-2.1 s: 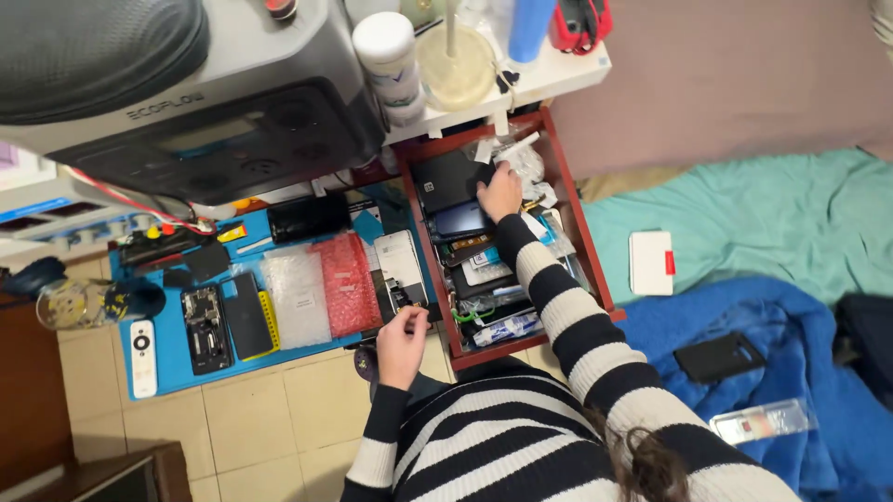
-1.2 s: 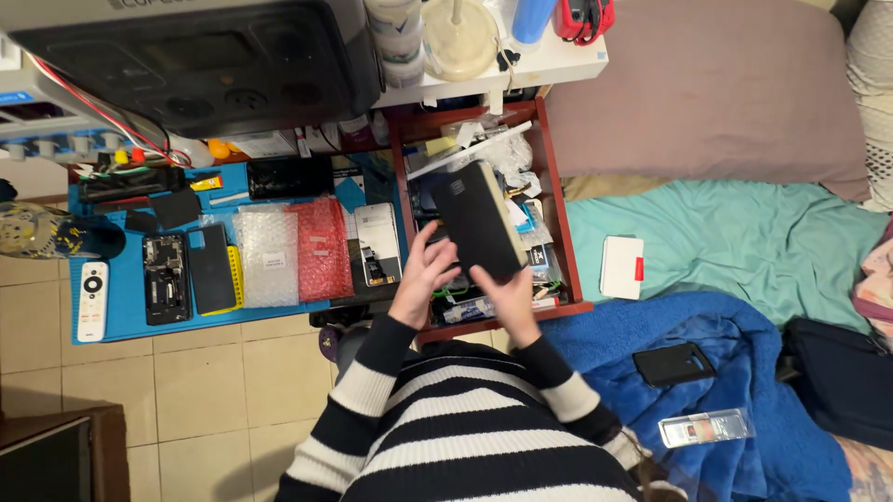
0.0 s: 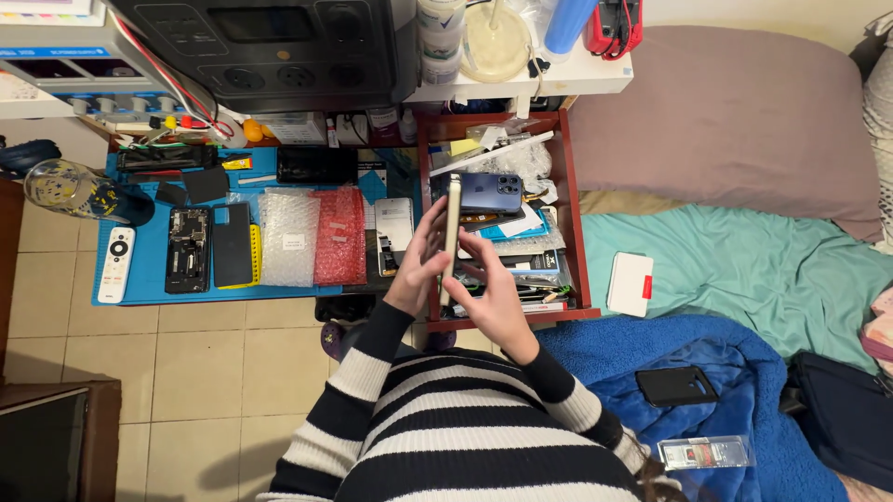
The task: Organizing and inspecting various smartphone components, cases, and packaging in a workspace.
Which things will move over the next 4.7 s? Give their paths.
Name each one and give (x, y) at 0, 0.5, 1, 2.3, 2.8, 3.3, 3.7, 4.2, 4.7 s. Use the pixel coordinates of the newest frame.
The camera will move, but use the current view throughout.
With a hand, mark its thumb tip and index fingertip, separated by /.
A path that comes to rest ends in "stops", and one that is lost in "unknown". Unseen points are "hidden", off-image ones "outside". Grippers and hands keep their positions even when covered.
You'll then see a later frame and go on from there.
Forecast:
black Omnipil notebook: (452, 240) (454, 235) (464, 231) (426, 213) (357, 214) (207, 229) (160, 259) (106, 262) (164, 254)
left hand: (447, 256)/(445, 198) (454, 252)/(446, 193) (483, 271)/(441, 179) (399, 230)/(391, 208) (325, 231)/(322, 209) (169, 251)/(174, 226) (126, 279)/(135, 258) (75, 281)/(90, 260) (127, 268)/(137, 242)
right hand: (444, 281)/(457, 233) (463, 262)/(461, 227) (494, 242)/(484, 239) (465, 249)/(462, 219) (399, 253)/(397, 223) (258, 263)/(253, 234) (206, 285)/(200, 259) (151, 291)/(141, 265) (196, 297)/(203, 266)

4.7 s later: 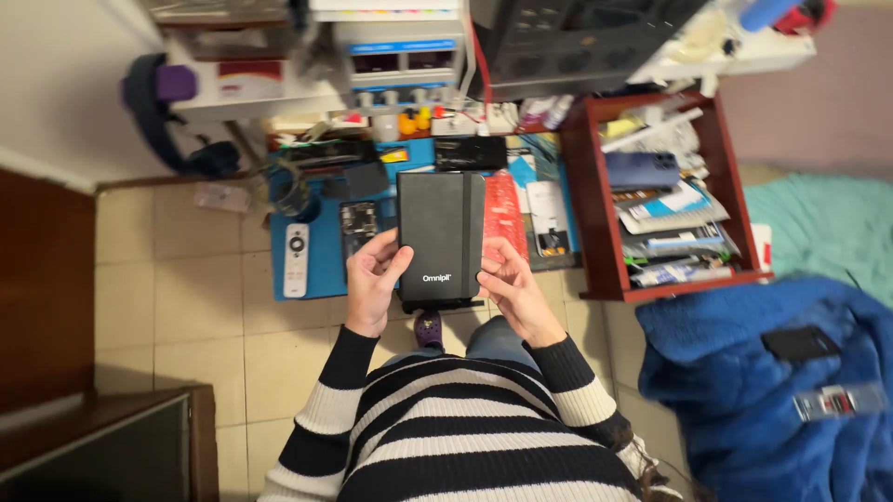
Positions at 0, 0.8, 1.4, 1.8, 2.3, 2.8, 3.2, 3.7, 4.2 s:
black Omnipil notebook: (441, 237) (676, 277) outside outside outside outside outside outside outside
left hand: (411, 252)/(407, 228) (647, 269)/(648, 252) outside outside outside outside outside outside outside
right hand: (479, 275)/(477, 246) (677, 325)/(680, 294) outside outside outside outside outside outside outside

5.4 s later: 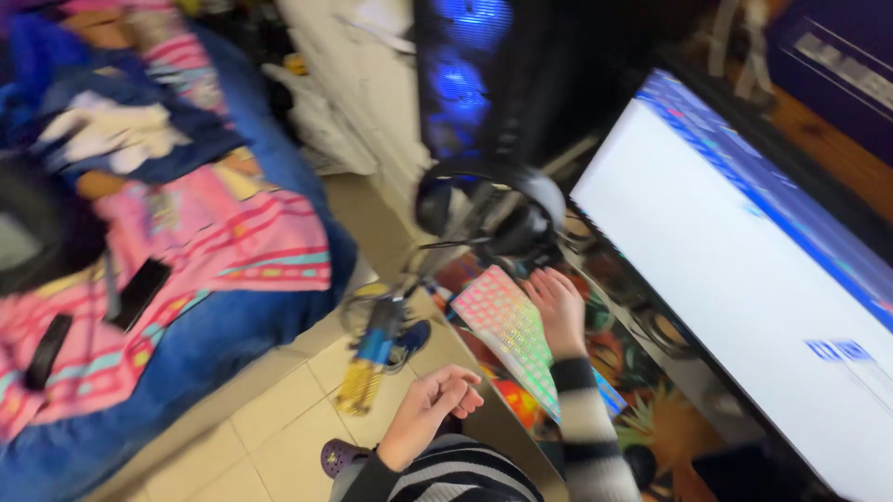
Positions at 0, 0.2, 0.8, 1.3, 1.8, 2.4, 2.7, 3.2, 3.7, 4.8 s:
left hand: (463, 384)/(478, 383) (332, 393)/(353, 385) outside outside outside outside outside outside outside outside
right hand: (554, 279)/(548, 270) (479, 340)/(468, 347) outside outside outside outside outside outside outside outside

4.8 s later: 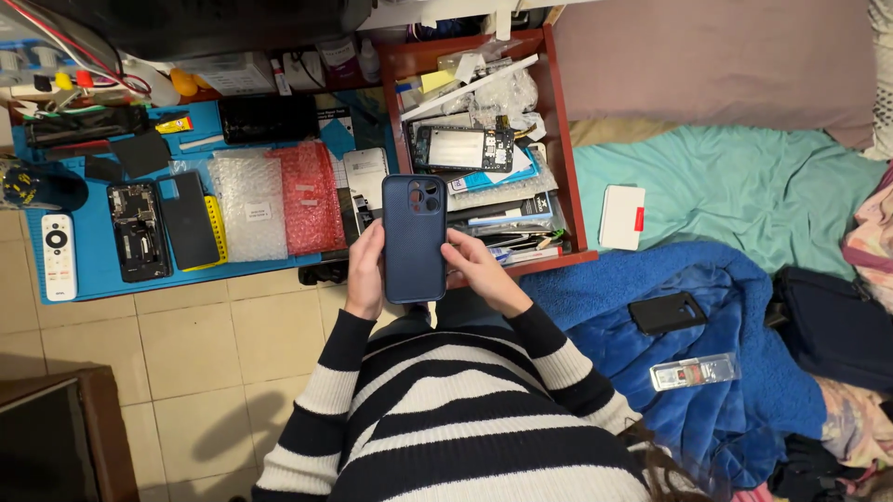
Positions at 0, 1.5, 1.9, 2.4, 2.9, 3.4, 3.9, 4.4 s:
blue phone case: (414, 238) (459, 241) (564, 255) (661, 325) (655, 312) (657, 312) (667, 312) (667, 312)
left hand: (378, 226)/(401, 217) (440, 228)/(439, 224) (554, 233)/(535, 245) (636, 300)/(627, 293) (666, 312)/(655, 311) (679, 319)/(669, 321) (575, 277)/(572, 275) (442, 239)/(445, 239)
right hand: (441, 246)/(425, 239) (487, 259)/(471, 238) (574, 281)/(561, 284) (664, 338)/(654, 340) (657, 319)/(653, 323) (664, 306)/(662, 314) (588, 216)/(581, 226) (464, 168)/(466, 130)

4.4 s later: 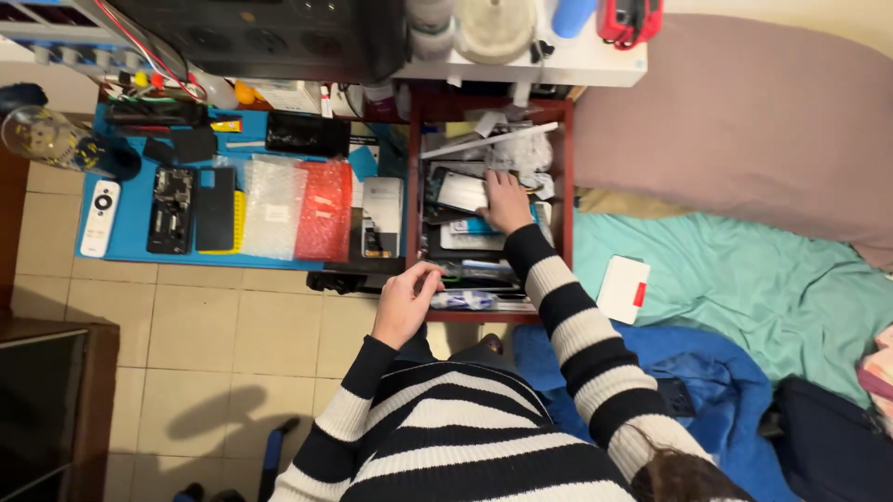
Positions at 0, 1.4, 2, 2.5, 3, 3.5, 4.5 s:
disassembled phone frame with metal plate: (467, 192) (418, 203) (266, 210) (167, 223) (242, 221) (218, 218) (219, 232)
left hand: (437, 272)/(440, 272) (381, 284)/(373, 257) (245, 277)/(223, 207) (129, 222)/(220, 200) (195, 249)/(220, 227) (153, 262)/(182, 227) (138, 276)/(172, 237)
right hand: (479, 210)/(487, 176) (447, 257)/(431, 230) (290, 289)/(300, 261) (196, 321)/(172, 290) (267, 292)/(280, 254) (258, 299)/(268, 256) (257, 317)/(280, 267)

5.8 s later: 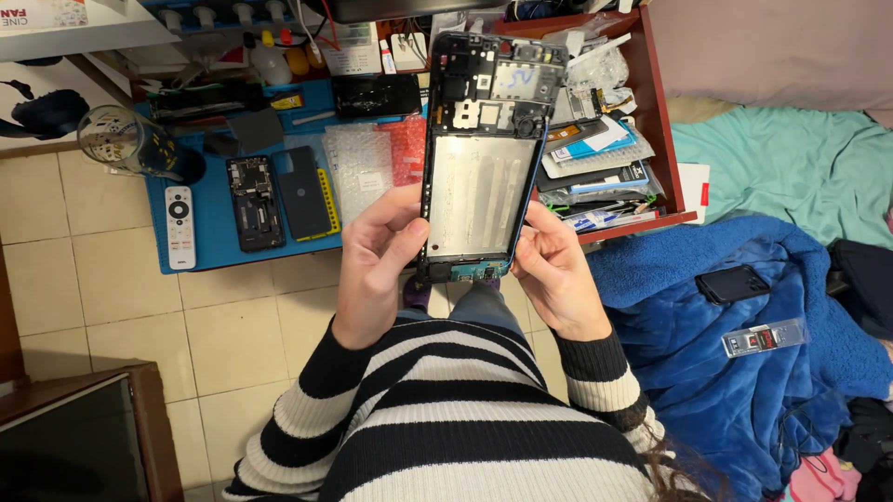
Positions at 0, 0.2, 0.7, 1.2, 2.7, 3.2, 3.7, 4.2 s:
disassembled phone frame with metal plate: (486, 162) (476, 163) (474, 157) (458, 156) (460, 160) (473, 178) (475, 180) (476, 186)
left hand: (424, 227)/(437, 193) (422, 223)/(432, 190) (422, 220)/(432, 190) (411, 214)/(421, 185) (420, 216)/(426, 192) (456, 239)/(452, 200) (461, 242)/(457, 202) (428, 219)/(407, 171)
right hand: (515, 238)/(502, 199) (518, 238)/(501, 199) (511, 225)/(493, 187) (499, 222)/(484, 188) (487, 215)/(475, 187) (478, 213)/(456, 187) (478, 216)/(456, 190) (532, 206)/(510, 188)

